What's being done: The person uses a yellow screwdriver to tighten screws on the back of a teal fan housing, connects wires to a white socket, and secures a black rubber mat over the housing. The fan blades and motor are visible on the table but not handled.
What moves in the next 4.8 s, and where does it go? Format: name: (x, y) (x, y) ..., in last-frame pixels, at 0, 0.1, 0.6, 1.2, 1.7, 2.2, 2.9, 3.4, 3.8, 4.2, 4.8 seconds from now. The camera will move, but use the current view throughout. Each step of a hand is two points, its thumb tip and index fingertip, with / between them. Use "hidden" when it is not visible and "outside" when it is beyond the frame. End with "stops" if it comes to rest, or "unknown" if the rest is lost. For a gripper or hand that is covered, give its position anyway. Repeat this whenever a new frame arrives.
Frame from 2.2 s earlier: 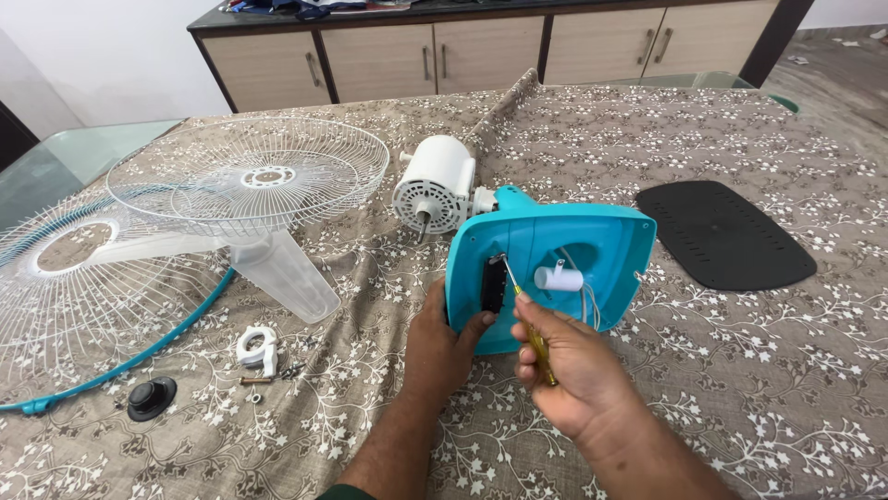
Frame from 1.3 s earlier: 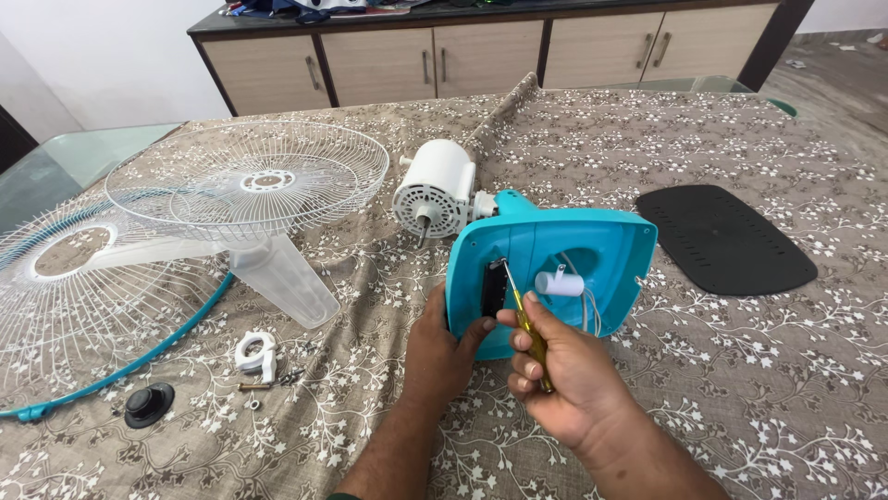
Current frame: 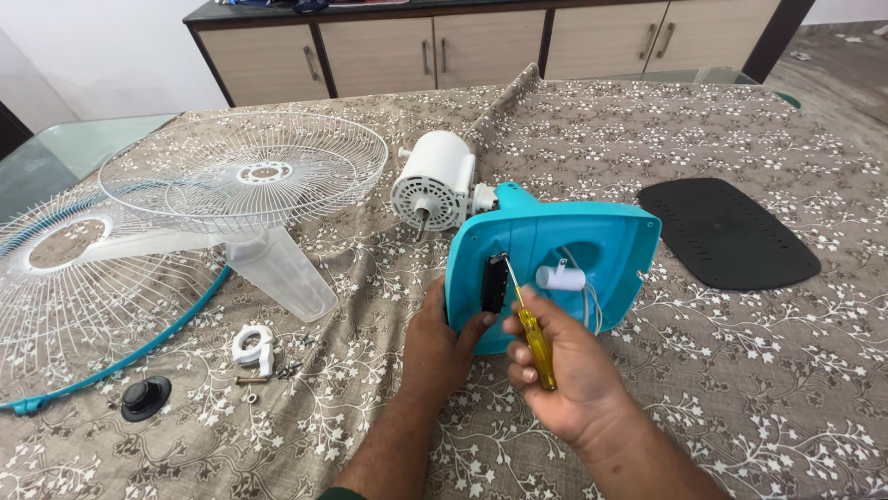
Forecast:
yellow screwdriver: (529, 322) (529, 322) (515, 351) (510, 359) (516, 376) (516, 374) (472, 409) (331, 315) (306, 310) stops
left hand: (495, 314)/(463, 279) (495, 314)/(463, 279) (481, 302)/(459, 277) (482, 302)/(458, 276) (485, 305)/(461, 278) (459, 293)/(417, 269) (460, 424)/(465, 398) (333, 362)/(322, 353) (367, 327)/(349, 319) (313, 240)/(377, 235) (302, 251)/(363, 207)
right hand: (535, 291)/(518, 309) (525, 296)/(518, 310) (523, 350)/(506, 358) (507, 367)/(502, 370) (523, 353)/(501, 365) (519, 351)/(499, 368) (480, 433)/(467, 411) (581, 334)/(578, 332) (674, 277)/(654, 285) (710, 220)/(619, 233) (689, 237)/(603, 207)

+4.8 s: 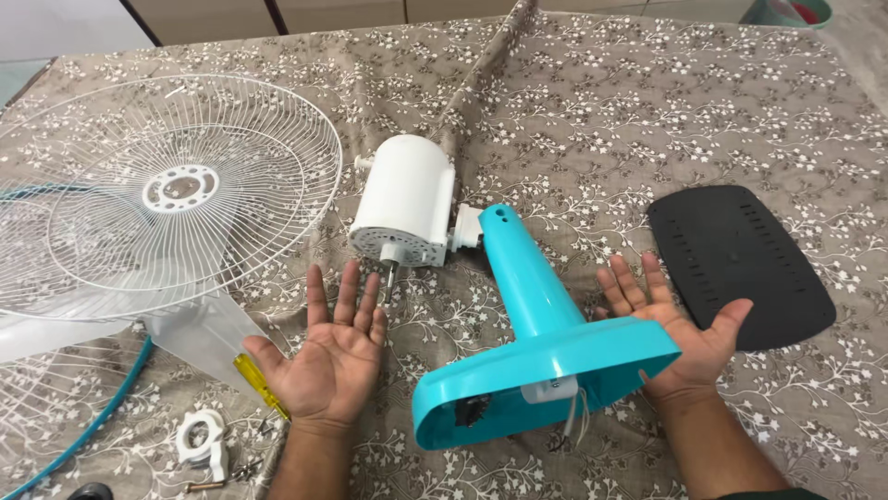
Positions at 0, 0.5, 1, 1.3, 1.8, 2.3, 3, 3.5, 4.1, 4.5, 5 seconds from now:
teal fan housing with white motor: (544, 358) (544, 358) (544, 358) (557, 369) (562, 392) (561, 366) stops
black round knob: (92, 493) (92, 493) (92, 493) (92, 493) (92, 493) (92, 493) (92, 493) (92, 493) outside (125, 496) (192, 481)
left hand: (239, 337)/(320, 267) (220, 344)/(310, 266) (215, 448)/(323, 350) (393, 437)/(400, 445) (425, 447)/(433, 474) (476, 483)/(451, 421) (456, 468)/(453, 444) outside outside outside outside/(174, 480)
right hand: (754, 302)/(645, 258) (775, 295)/(655, 262) (805, 349)/(699, 346) (694, 373)/(666, 382) (681, 384)/(663, 399) (650, 396)/(635, 363) (599, 422)/(609, 418) outside outside/(394, 495) outside/(397, 498) (533, 459)/(553, 442)

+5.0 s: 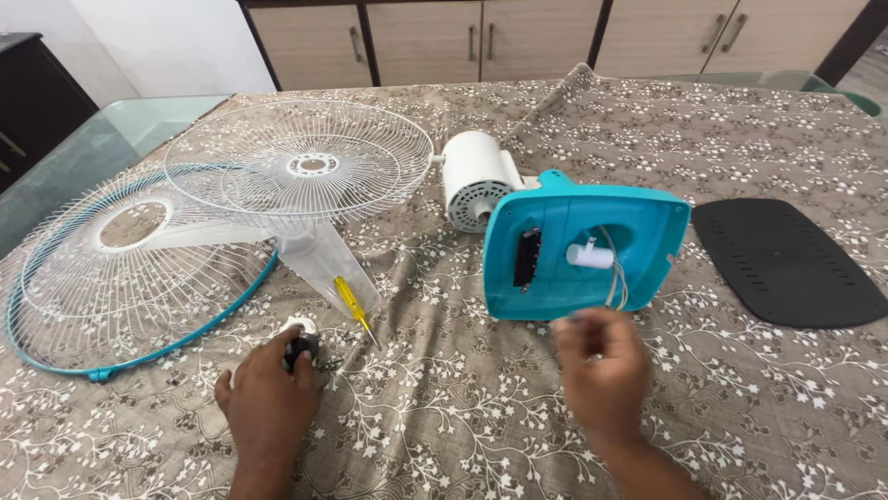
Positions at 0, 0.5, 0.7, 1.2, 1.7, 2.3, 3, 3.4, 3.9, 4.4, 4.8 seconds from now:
teal fan housing with white motor: (583, 247) (583, 247) (583, 247) (583, 247) (583, 247) (583, 247) (572, 254) (553, 250) stops
white cylindrical socket with wires: (591, 256) (582, 256) (587, 254) (580, 246) (581, 253) (585, 250) (581, 263) (564, 263) (562, 262) (562, 261) (569, 261)
left hand: (306, 359)/(296, 334) (425, 319)/(400, 295) (512, 320)/(499, 307) (531, 312)/(519, 294) (543, 324)/(541, 298) (543, 320)/(529, 296) (539, 323)/(533, 313) (532, 312)/(522, 318) (523, 315)/(518, 324) (521, 312)/(519, 319) (519, 313)/(517, 315)
right hand: (561, 327)/(577, 323) (579, 301)/(569, 306) (565, 293)/(556, 294) (549, 291)/(553, 284) (546, 288)/(549, 288) (552, 290)/(592, 275) (546, 307)/(559, 290) (534, 316)/(543, 299) (537, 311)/(548, 301) (542, 304)/(572, 290) (533, 317)/(531, 301)

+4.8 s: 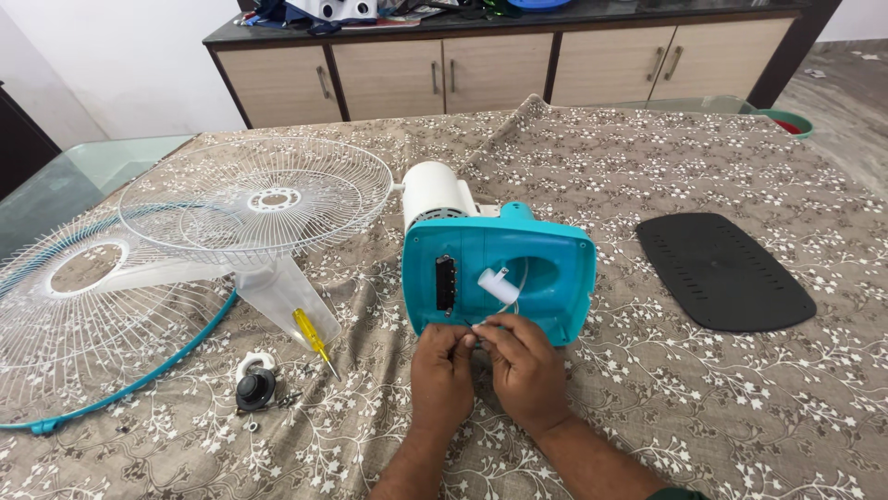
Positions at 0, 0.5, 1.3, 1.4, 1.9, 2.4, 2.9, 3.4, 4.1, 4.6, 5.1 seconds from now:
teal fan housing with white motor: (498, 275) (499, 275) (518, 286) (526, 292) (535, 297) stops
white cylindrical socket with wires: (499, 286) (499, 286) (521, 294) (525, 298) (534, 303) stops
left hand: (472, 336)/(470, 338) (472, 340)/(474, 340) (443, 345)/(416, 311) (450, 351)/(424, 312) (453, 350)/(436, 319) (452, 350)/(435, 320) (452, 349)/(435, 318) stops
right hand: (483, 340)/(480, 324) (484, 342)/(475, 323) (497, 333)/(502, 325) (498, 333)/(506, 329) (512, 337)/(503, 319) (502, 335)/(503, 328) (499, 333)/(500, 327) (497, 334)/(498, 324) (497, 334)/(507, 327) (495, 332)/(502, 325) (493, 333)/(494, 329)

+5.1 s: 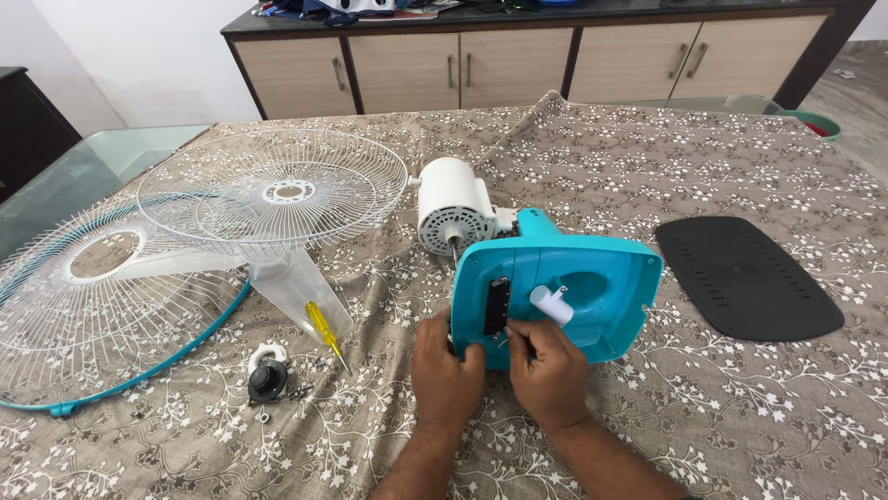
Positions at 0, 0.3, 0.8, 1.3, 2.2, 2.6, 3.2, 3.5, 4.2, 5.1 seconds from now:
black rubber base mat: (746, 278) (746, 278) (746, 278) (746, 278) (746, 278) (746, 278) (746, 278) (746, 278) (742, 292) (746, 319)
left hand: (469, 342)/(453, 307) (470, 343)/(453, 308) (469, 343)/(451, 309) (469, 345)/(452, 310) (468, 343)/(453, 313) (468, 346)/(447, 307) (494, 354)/(467, 323) (665, 445)/(675, 405) (752, 351)/(708, 312) (715, 368)/(726, 357)
right hand: (511, 330)/(513, 326) (514, 328)/(517, 315) (513, 327)/(514, 317) (511, 324)/(509, 313) (517, 323)/(516, 302) (530, 337)/(533, 324) (702, 341)/(721, 324) (728, 344)/(763, 307) (774, 320)/(877, 316) (868, 335)/(845, 336)

